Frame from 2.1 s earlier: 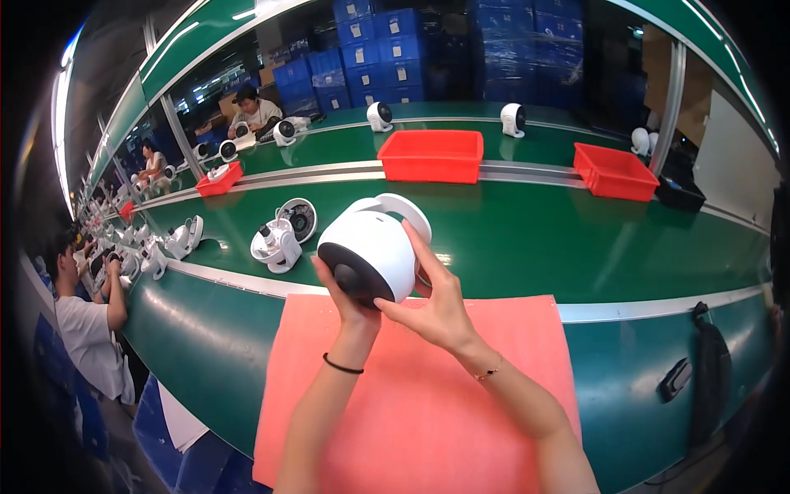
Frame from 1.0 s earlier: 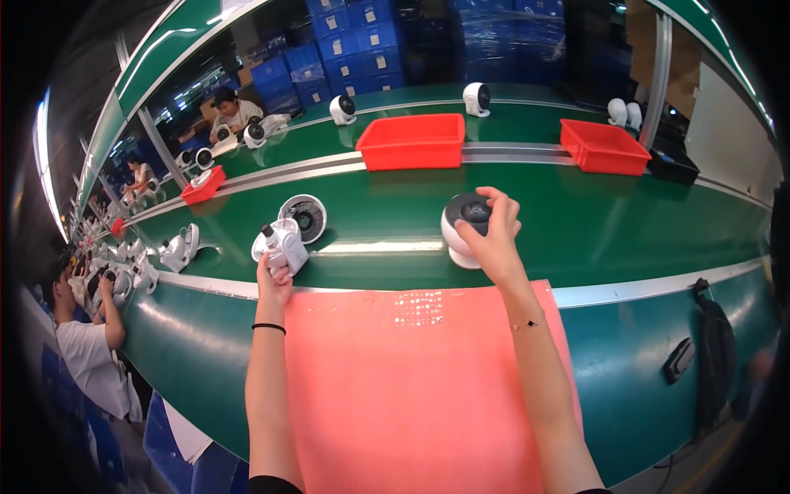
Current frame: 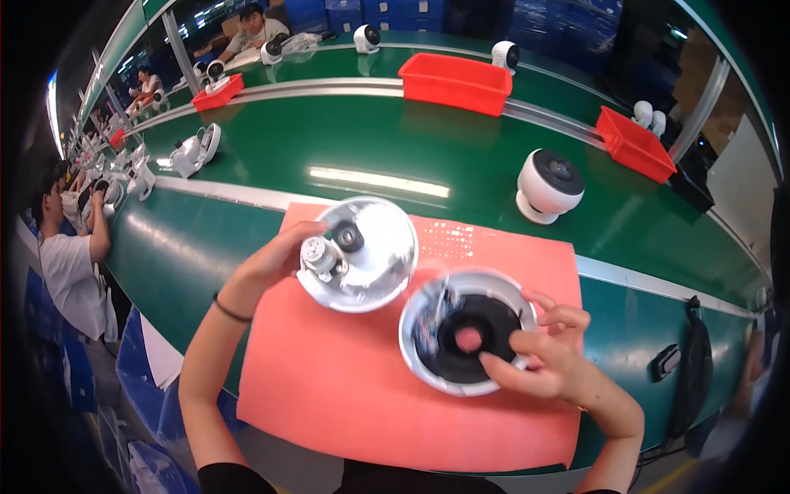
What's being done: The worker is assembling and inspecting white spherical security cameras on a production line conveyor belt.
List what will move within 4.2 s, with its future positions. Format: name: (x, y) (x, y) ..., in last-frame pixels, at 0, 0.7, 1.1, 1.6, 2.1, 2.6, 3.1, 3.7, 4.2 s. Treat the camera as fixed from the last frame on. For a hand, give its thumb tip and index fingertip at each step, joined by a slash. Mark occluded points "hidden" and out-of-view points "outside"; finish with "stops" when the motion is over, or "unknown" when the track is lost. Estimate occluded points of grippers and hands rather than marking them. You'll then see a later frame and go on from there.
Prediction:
white spherical camera with black face: (401, 287) (402, 388) (395, 384) (418, 398) (399, 388) (403, 380) (398, 383) (399, 379) (338, 316)
left hand: (325, 226)/(343, 242) (372, 325)/(381, 322) (378, 438)/(351, 386) (385, 492)/(379, 407) (385, 434)/(345, 403) (389, 417)/(329, 404) (385, 415)/(326, 402) (373, 412)/(329, 389) (343, 372)/(330, 286)
right hand: (498, 356)/(480, 366) (446, 403)/(441, 359) (443, 388)/(441, 359) (463, 408)/(455, 374) (442, 394)/(444, 372) (431, 357)/(457, 350) (428, 423)/(414, 392) (435, 404)/(426, 356) (362, 356)/(389, 274)

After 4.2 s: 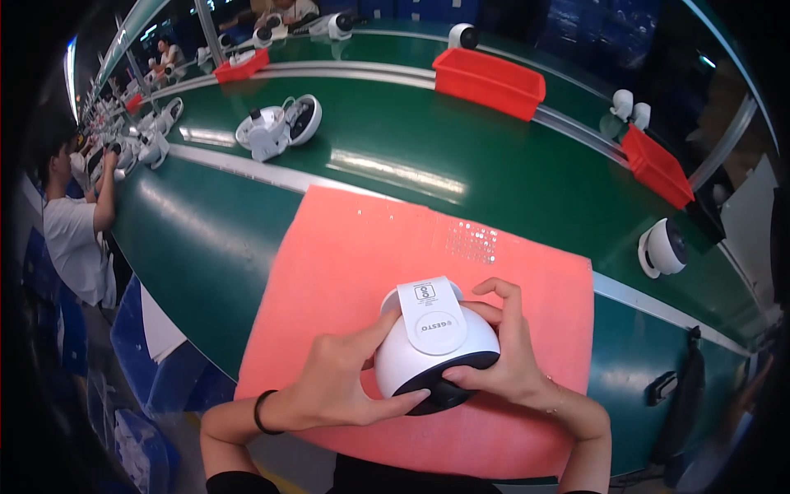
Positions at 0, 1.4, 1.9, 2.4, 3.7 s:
white spherical camera with black face: (436, 346) (476, 165) (492, 169) (492, 169) (568, 243)
white spherical camera with black face: (276, 127) (273, 135) (288, 133) (326, 104) (367, 165)
left hand: (419, 395)/(408, 304) (272, 131)/(244, 159) (282, 135)/(252, 132) (302, 116)/(275, 86) (309, 168)/(319, 100)
right hand: (439, 378)/(466, 292) (497, 166)/(538, 183) (399, 193)/(434, 151) (389, 204)/(345, 170) (594, 251)/(573, 240)

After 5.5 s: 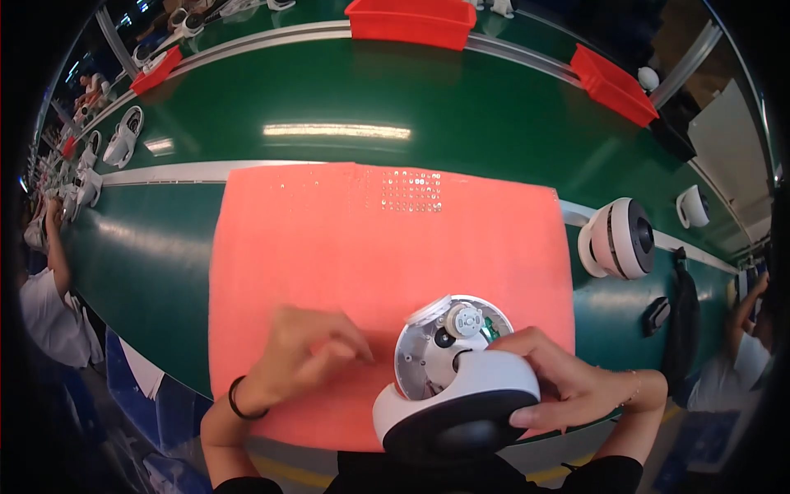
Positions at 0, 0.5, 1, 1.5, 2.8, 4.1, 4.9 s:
white spherical camera with black face: (456, 380) (463, 376) (468, 369) (467, 369) (464, 358) (502, 252) (513, 94)
left hand: (365, 346)/(357, 341) (404, 406)/(417, 398) (414, 403)/(391, 379) (433, 403)/(377, 386) (440, 393)/(381, 380) (401, 306)/(380, 202) (404, 58)/(414, 81)
right hand: (504, 441)/(472, 372) (523, 409)/(492, 350) (513, 365)/(500, 322) (503, 345)/(513, 319) (485, 420)/(453, 392) (460, 302)/(484, 190) (481, 186)/(499, 122)

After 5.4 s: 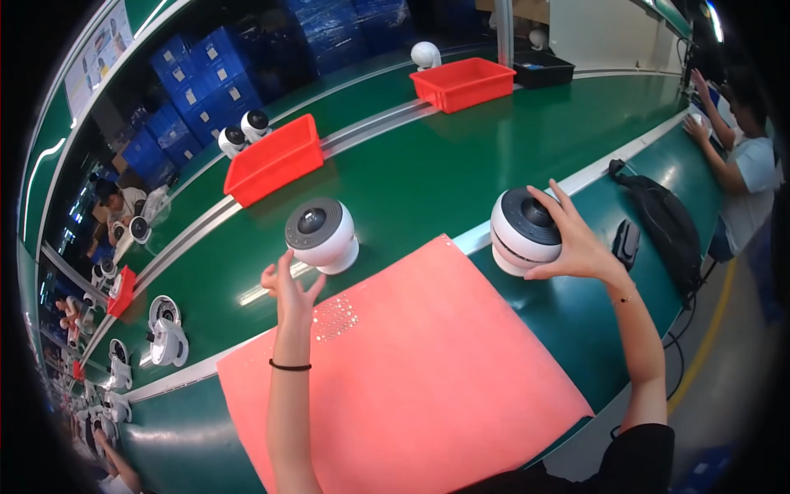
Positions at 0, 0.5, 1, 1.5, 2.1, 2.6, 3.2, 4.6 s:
white spherical camera with black face: (527, 230) (510, 249) (445, 375) (436, 451) (413, 455) (369, 471) (377, 467) (338, 482)
left hand: (292, 248)/(282, 261) (380, 327)/(321, 289) (451, 439)/(377, 355) (430, 489)/(415, 457) (391, 483)/(401, 471) (390, 491)/(404, 461) (362, 489)/(376, 476) outside/(300, 466)
right hand: (532, 276)/(534, 190) (527, 298)/(520, 202) (482, 426)/(417, 331) (445, 485)/(406, 482) (416, 479)/(363, 469) outside/(295, 486) outside outside/(310, 444)

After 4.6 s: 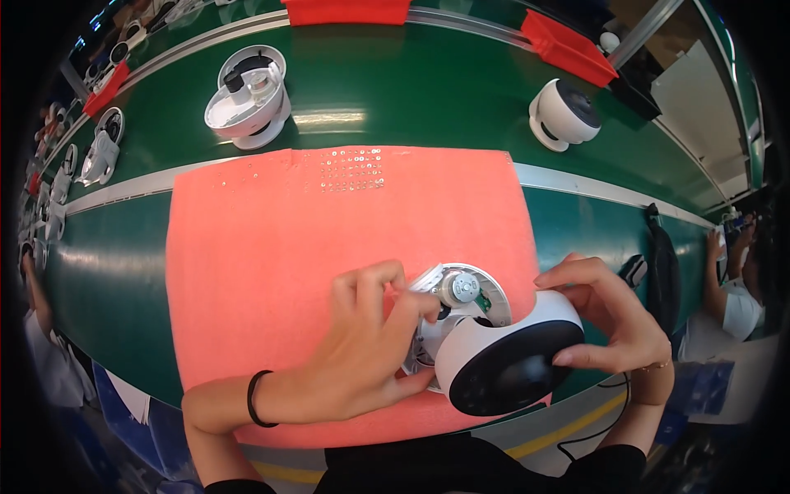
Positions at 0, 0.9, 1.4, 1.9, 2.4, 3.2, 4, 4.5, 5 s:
white spherical camera with black face: (494, 343) (391, 354) (357, 351) (316, 353) (294, 353) (247, 350) (80, 172) (154, 117) (188, 106)
white spherical camera with black face: (248, 101) (248, 101) (248, 101) (248, 101) (248, 101) (248, 101) (248, 101) (248, 101) (263, 81)
left hand: (422, 373)/(440, 321) (343, 401)/(345, 327) (341, 419)/(298, 372) (301, 397)/(248, 365) (285, 399)/(233, 362) (245, 386)/(259, 331) (99, 182)/(135, 142) (147, 103)/(177, 103) (182, 85)/(197, 102)
right hand: (553, 376)/(543, 280) (450, 386)/(413, 314) (399, 367)/(393, 294) (352, 321)/(385, 304) (339, 341)/(366, 302) (287, 343)/(297, 292) (123, 220)/(152, 122) (198, 129)/(234, 122) (307, 101)/(327, 99)

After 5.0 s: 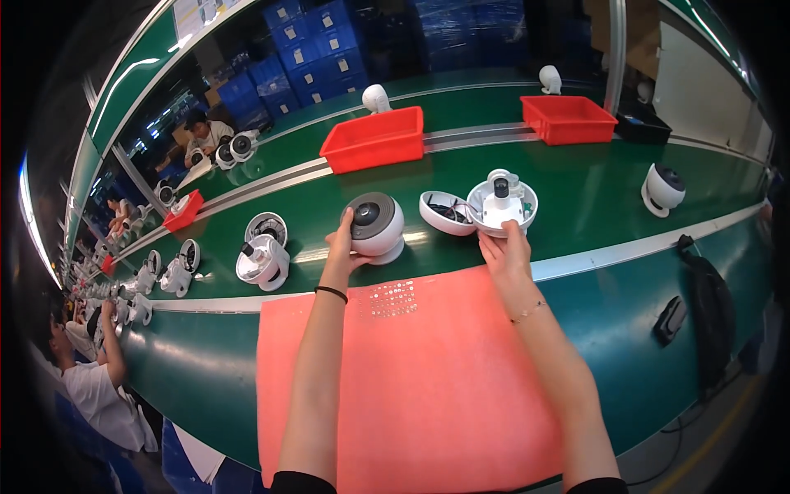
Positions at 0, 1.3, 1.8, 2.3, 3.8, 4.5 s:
white spherical camera with black face: (496, 206) (444, 332) (386, 422) (373, 416) (309, 413) (270, 404)
left hand: (349, 207)/(352, 226) (452, 333)/(427, 290) (374, 443)/(385, 403) (358, 451)/(364, 440) (316, 450)/(283, 423) (290, 441)/(261, 421)
right hand: (504, 222)/(502, 220) (441, 447)/(405, 430) outside/(431, 464) (436, 444)/(434, 386) (375, 417)/(397, 412) (303, 452)/(296, 403)

